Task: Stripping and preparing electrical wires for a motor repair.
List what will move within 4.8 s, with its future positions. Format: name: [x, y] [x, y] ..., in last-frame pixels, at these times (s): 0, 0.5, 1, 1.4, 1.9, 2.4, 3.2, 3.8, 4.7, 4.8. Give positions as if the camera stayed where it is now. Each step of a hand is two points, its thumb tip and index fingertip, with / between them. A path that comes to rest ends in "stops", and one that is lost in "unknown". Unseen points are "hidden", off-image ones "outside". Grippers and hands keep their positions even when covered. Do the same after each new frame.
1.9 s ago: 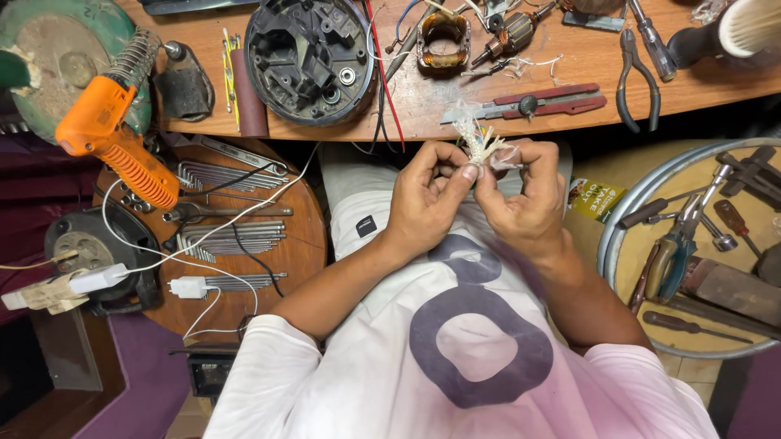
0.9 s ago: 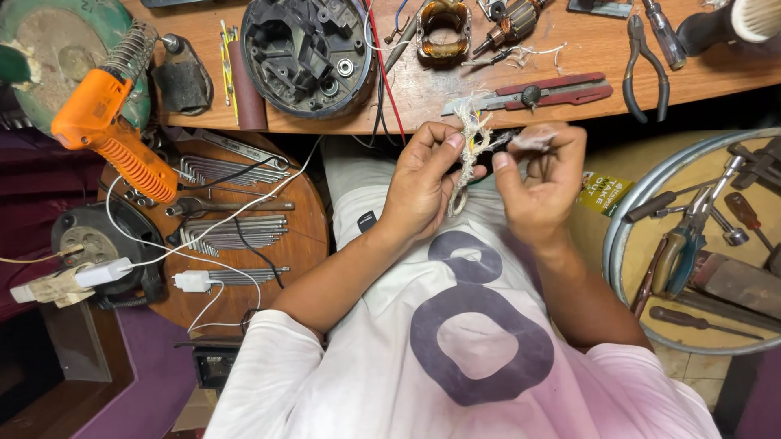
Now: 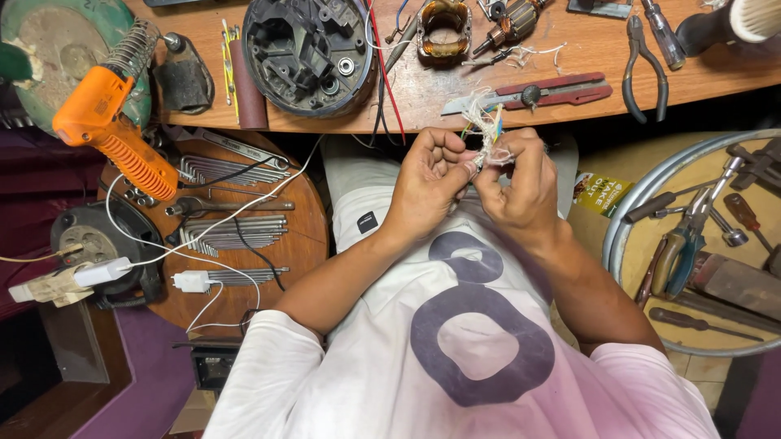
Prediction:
left hand: [472, 167]/[463, 148] [465, 161]/[450, 145] [478, 172]/[463, 156] [472, 168]/[456, 158] [470, 168]/[456, 159] [469, 164]/[451, 156] [474, 169]/[458, 164] [476, 171]/[456, 163] stops
right hand: [498, 155]/[500, 157] [485, 149]/[508, 140] [511, 164]/[509, 129] [495, 161]/[511, 141] [492, 162]/[515, 137] [512, 158]/[544, 147] [493, 165]/[512, 154] [524, 157]/[551, 131] [494, 162]/[511, 147] [497, 159]/[510, 151]

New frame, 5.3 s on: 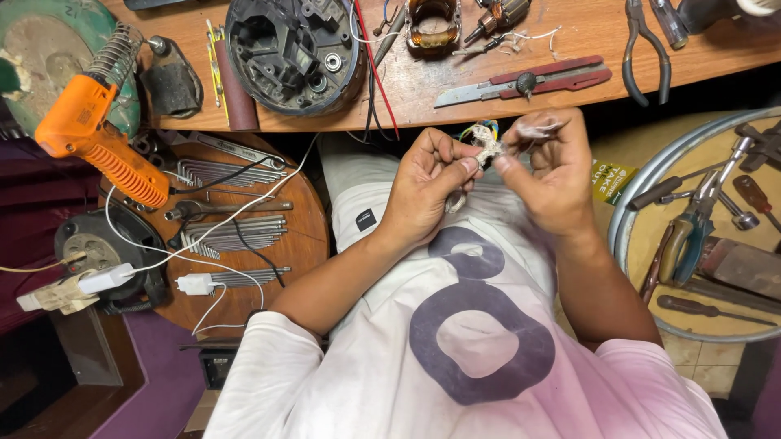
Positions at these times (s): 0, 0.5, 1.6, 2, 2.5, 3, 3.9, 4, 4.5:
frayed white braided power cord with colored wires: [484, 145] [467, 154] [485, 172] [499, 156] [490, 151] [491, 152] [489, 193] [493, 181] [491, 193]
left hand: [473, 161]/[449, 158] [459, 143]/[462, 148] [458, 165]/[464, 174] [422, 174]/[418, 135] [477, 176]/[486, 170] [476, 176]/[492, 160] [471, 178]/[475, 153] [471, 177]/[470, 152] [474, 181]/[472, 166]
right hand: [497, 159]/[535, 133] [477, 176]/[503, 159] [494, 149]/[487, 142] [518, 136]/[531, 123] [541, 140]/[545, 119] [513, 157]/[517, 148] [500, 175]/[514, 148] [511, 161]/[530, 134] [495, 171]/[512, 151]

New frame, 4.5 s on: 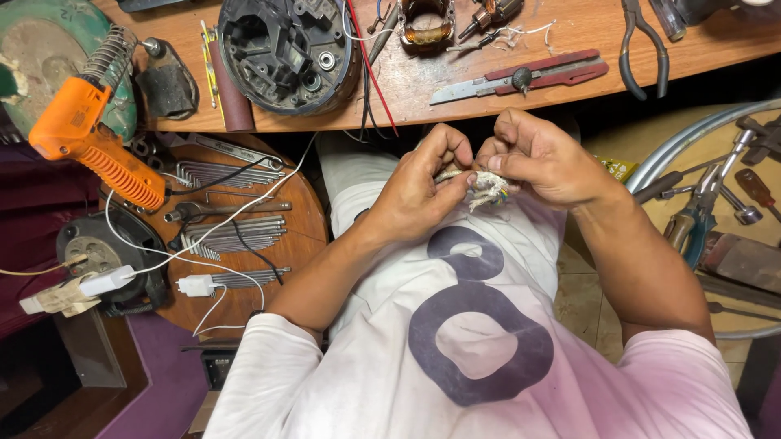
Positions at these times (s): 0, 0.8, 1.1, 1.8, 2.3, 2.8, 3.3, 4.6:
frayed white braided power cord with colored wires: [486, 187] [480, 177] [499, 183] [487, 148] [488, 149] [469, 157] [461, 139] [467, 133]
red utility knife: [521, 78] [521, 78] [521, 78] [521, 78] [521, 78] [516, 79] [527, 140] [541, 142]
left hand: [468, 175]/[465, 160] [467, 173]/[457, 158] [486, 183]/[477, 171] [478, 177]/[468, 160] [478, 155]/[483, 156] [460, 180]/[464, 160] [461, 172]/[460, 137] [467, 160]/[465, 136]
right hand: [490, 164]/[506, 143] [493, 172]/[506, 136] [482, 147]/[496, 127] [494, 155]/[498, 159] [500, 158]/[495, 167] [488, 103]/[479, 72] [513, 144]/[518, 124] [518, 145]/[503, 123]

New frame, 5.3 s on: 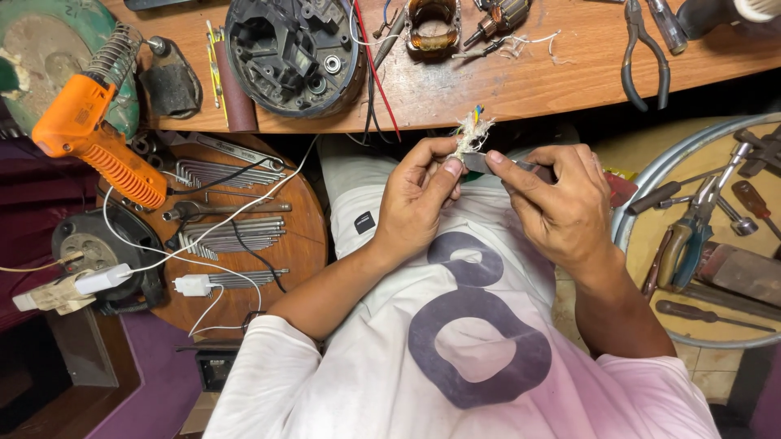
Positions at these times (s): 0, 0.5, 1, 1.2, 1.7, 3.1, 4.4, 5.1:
red utility knife: [544, 174] [549, 155] [544, 186] [549, 185] [556, 188] [534, 173] [539, 194] [531, 190]
left hand: [453, 163]/[463, 142] [458, 167]/[467, 149] [470, 167]/[472, 142] [471, 171]/[471, 145] [475, 181]/[475, 154] [466, 172]/[471, 154] [462, 156]/[469, 142] [460, 161]/[464, 145]
right hand: [509, 178]/[493, 159] [539, 157]/[531, 123] [509, 191]/[491, 169] [517, 188]/[497, 169] [523, 188]/[497, 173] [514, 163]/[512, 128] [501, 193]/[488, 170] [496, 179]/[485, 160]

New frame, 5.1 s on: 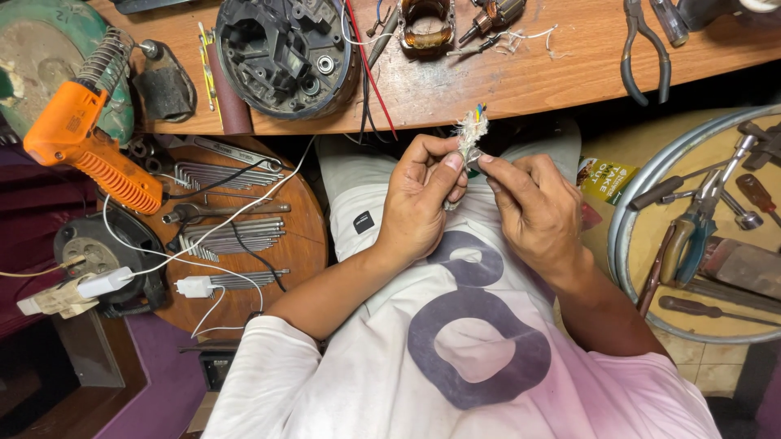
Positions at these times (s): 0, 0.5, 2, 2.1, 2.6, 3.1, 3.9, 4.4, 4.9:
frayed white braided power cord with colored wires: [471, 135] [476, 150] [477, 140] [477, 139] [488, 138] [464, 146] [471, 145] [477, 143] [473, 152]
red utility knife: [528, 188] [545, 155] [531, 191] [531, 191] [535, 163] [558, 91] [543, 59] stops
left hand: [457, 159]/[460, 144] [471, 179]/[467, 157] [467, 169]/[468, 150] [470, 167]/[470, 149] [478, 170]/[480, 154] [470, 179]/[454, 161] [453, 162]/[467, 157] [466, 168]/[471, 153] [450, 156]/[464, 149]
right hand: [494, 176]/[482, 158] [526, 154]/[530, 120] [500, 184]/[491, 162] [500, 183]/[491, 161] [520, 162]/[514, 155] [512, 97]/[485, 73] [521, 132]/[521, 114] [493, 164]/[490, 163] [481, 181]/[485, 183]

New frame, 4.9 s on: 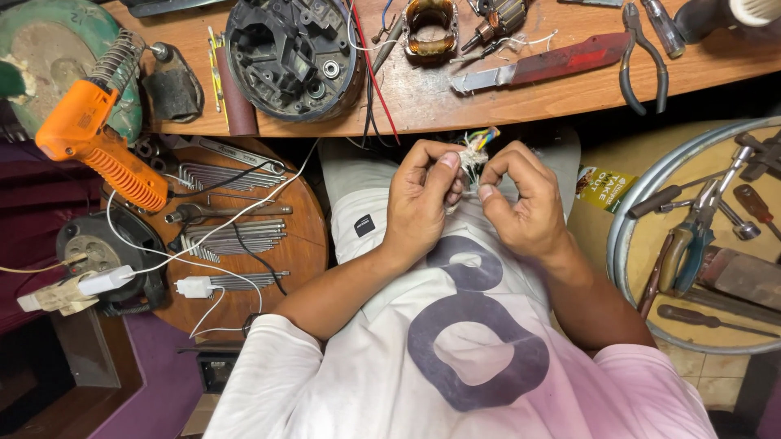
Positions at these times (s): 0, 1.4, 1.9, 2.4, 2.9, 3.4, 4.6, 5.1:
frayed white braided power cord with colored wires: [473, 155] [478, 149] [479, 145] [479, 160] [478, 161] [478, 159] [487, 153] [488, 148]
left hand: [450, 158]/[465, 152] [456, 155]/[464, 145] [469, 167]/[466, 149] [468, 168]/[469, 166] [453, 143]/[456, 121] [466, 151]/[476, 150] [481, 168]/[486, 153] [477, 170]/[478, 151]
right hand: [481, 183]/[486, 185] [479, 185]/[490, 165] [481, 158]/[480, 159] [484, 157]/[489, 116] [541, 148]/[536, 141] [510, 149]/[520, 128] [505, 160]/[525, 164] [498, 159]/[510, 150]

